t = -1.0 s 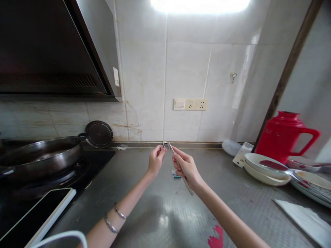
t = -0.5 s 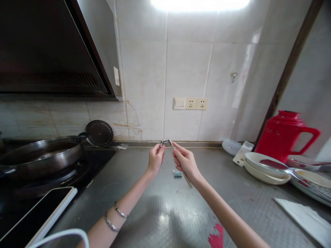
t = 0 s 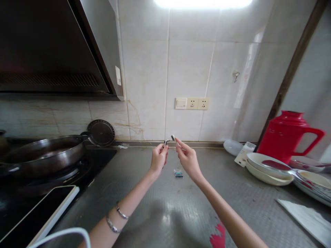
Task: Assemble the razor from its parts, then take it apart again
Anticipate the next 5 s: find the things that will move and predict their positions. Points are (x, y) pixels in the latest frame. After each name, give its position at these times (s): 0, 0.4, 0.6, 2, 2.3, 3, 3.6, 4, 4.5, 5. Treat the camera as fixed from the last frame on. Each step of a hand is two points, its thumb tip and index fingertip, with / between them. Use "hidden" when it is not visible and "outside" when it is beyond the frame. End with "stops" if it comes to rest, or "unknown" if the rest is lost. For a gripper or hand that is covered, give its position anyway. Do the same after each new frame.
black and silver razor handle: (165, 148) (167, 150) (168, 150) (167, 152) (166, 154) (166, 155) (168, 152) (168, 152) (169, 152) (172, 162)
white toothbrush: (179, 148) (177, 150) (179, 149) (187, 141) (190, 140) (186, 146) (184, 150) stops
left hand: (169, 145)/(168, 151) (172, 147)/(171, 153) (173, 147)/(171, 154) (173, 148)/(170, 152) (172, 149)/(170, 153) (170, 147)/(174, 150) (173, 150)/(172, 157) (173, 150)/(172, 157) (173, 151)/(172, 158) (177, 153)/(176, 159)
right hand: (176, 149)/(174, 139) (177, 152)/(172, 141) (178, 152)/(173, 141) (185, 143)/(182, 134) (190, 138)/(186, 145) (182, 144)/(183, 154) (179, 147)/(181, 157) (180, 148)/(182, 157) stops

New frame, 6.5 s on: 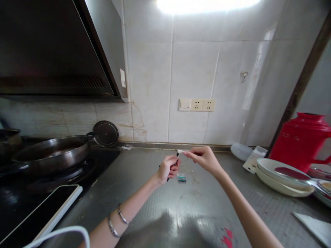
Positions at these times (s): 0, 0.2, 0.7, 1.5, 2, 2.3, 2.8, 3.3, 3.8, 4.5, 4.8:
black and silver razor handle: (173, 164) (174, 163) (177, 160) (170, 155) (169, 152) (168, 152) (170, 152) (170, 152) (166, 149) (166, 152) (168, 154)
white toothbrush: (189, 154) (191, 153) (200, 147) (178, 168) (175, 177) (175, 175) (179, 171) (177, 175) (190, 148) (185, 155) (185, 158)
left hand: (180, 156)/(178, 165) (180, 156)/(178, 165) (181, 157)/(179, 165) (174, 154)/(174, 156) (173, 153)/(173, 156) (173, 153)/(172, 156) (174, 153)/(173, 157) (175, 154)/(174, 157) (171, 150)/(173, 149) (169, 153)/(172, 154) (169, 155)/(173, 156)
right hand: (185, 153)/(191, 161) (186, 153)/(194, 161) (195, 147)/(200, 155) (174, 155)/(174, 164) (174, 157)/(174, 167) (173, 156)/(173, 166) (176, 156)/(177, 168) (176, 157)/(177, 168) (188, 146)/(185, 150) (184, 159)/(176, 155) (185, 159)/(176, 155)

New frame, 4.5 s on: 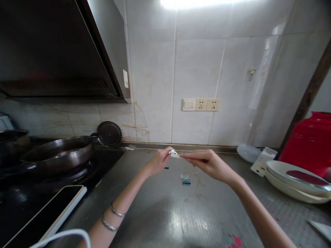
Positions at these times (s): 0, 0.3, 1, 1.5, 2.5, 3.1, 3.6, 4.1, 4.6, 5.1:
black and silver razor handle: (170, 154) (172, 155) (172, 157) (173, 158) (172, 159) (176, 170) (179, 171) (179, 173) stops
white toothbrush: (190, 158) (191, 161) (191, 160) (193, 155) (192, 161) (193, 153) (192, 155) (198, 153) (196, 154) (193, 155)
left hand: (173, 155)/(176, 156) (173, 156)/(177, 158) (174, 159)/(177, 160) (175, 159)/(177, 161) (176, 159)/(178, 161) (183, 163)/(178, 166) (184, 163)/(180, 167) (185, 165)/(180, 167) (185, 167)/(181, 168) (185, 167)/(180, 168)
right hand: (190, 162)/(180, 157) (190, 162)/(180, 158) (190, 162)/(180, 158) (192, 161)/(183, 157) (192, 163)/(183, 159) (191, 154)/(184, 149) (188, 154)/(182, 151) stops

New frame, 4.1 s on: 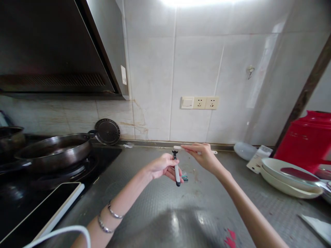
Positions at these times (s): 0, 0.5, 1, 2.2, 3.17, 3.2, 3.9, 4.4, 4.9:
black and silver razor handle: (176, 169) (177, 171) (176, 172) (175, 169) (170, 163) (170, 163) (167, 148) (169, 151) (171, 152)
white toothbrush: (195, 150) (194, 152) (191, 152) (191, 151) (179, 185) (180, 183) (190, 148) (188, 154) (187, 160)
left hand: (183, 161)/(177, 164) (183, 164)/(178, 165) (183, 164)/(178, 165) (183, 165)/(178, 164) (177, 159)/(175, 159) (177, 159)/(175, 159) (169, 150)/(172, 150) (167, 152)/(175, 152) (169, 153)/(176, 154)
right hand: (186, 151)/(181, 148) (185, 152)/(180, 149) (186, 152)/(181, 149) (187, 150)/(184, 150) (174, 163)/(175, 169) (175, 162)/(176, 168) (188, 146)/(185, 154) (184, 156)/(186, 166) (181, 160)/(188, 172)

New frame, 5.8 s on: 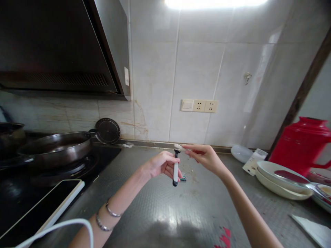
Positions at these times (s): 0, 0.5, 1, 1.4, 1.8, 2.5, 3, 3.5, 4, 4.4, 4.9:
black and silver razor handle: (176, 169) (177, 168) (176, 169) (175, 167) (175, 167) (175, 168) (166, 158) (159, 151) (161, 153) (163, 156) (168, 159)
white toothbrush: (192, 150) (193, 151) (192, 149) (196, 149) (197, 149) (193, 150) (193, 146) (178, 175) (172, 192) (171, 192) (173, 190)
left hand: (180, 161)/(177, 163) (182, 160)/(177, 162) (182, 162)/(178, 162) (180, 160)/(177, 161) (181, 160)/(177, 160) (180, 161)/(177, 161) (172, 152)/(168, 153) (164, 145)/(160, 146) (166, 147)/(163, 148) (169, 149)/(165, 150) (174, 156)/(170, 156)
right hand: (187, 153)/(182, 147) (187, 152)/(182, 149) (186, 149)/(181, 146) (186, 148)/(181, 144) (186, 148)/(182, 145) (184, 149)/(179, 146) (189, 147)/(185, 142) (176, 163)/(179, 169) (173, 179)/(172, 178) (173, 178)/(172, 179) (188, 169)/(185, 169)

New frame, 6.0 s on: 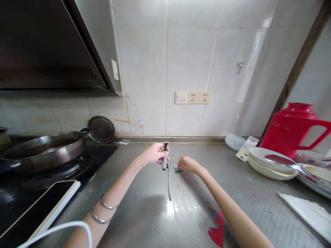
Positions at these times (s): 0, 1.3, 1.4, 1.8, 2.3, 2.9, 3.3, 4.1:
black and silver razor handle: (165, 156) (164, 155) (164, 155) (164, 155) (164, 153) (171, 154) stops
razor blade cartridge: (178, 169) (178, 157) (179, 156) (176, 154) (171, 144) (172, 136) (170, 136) (168, 134)
left hand: (171, 154)/(168, 153) (169, 152)/(167, 151) (169, 151)/(167, 152) (169, 151)/(167, 151) (169, 150)/(168, 149) (180, 154)/(171, 153) (182, 154)/(174, 150) (180, 152)/(170, 151)
right hand: (181, 168)/(179, 169) (180, 159)/(179, 160) (180, 157)/(179, 158) (179, 155)/(176, 155) (176, 147)/(173, 138) (178, 139)/(177, 132) (176, 139)/(175, 131) (175, 139)/(175, 128)

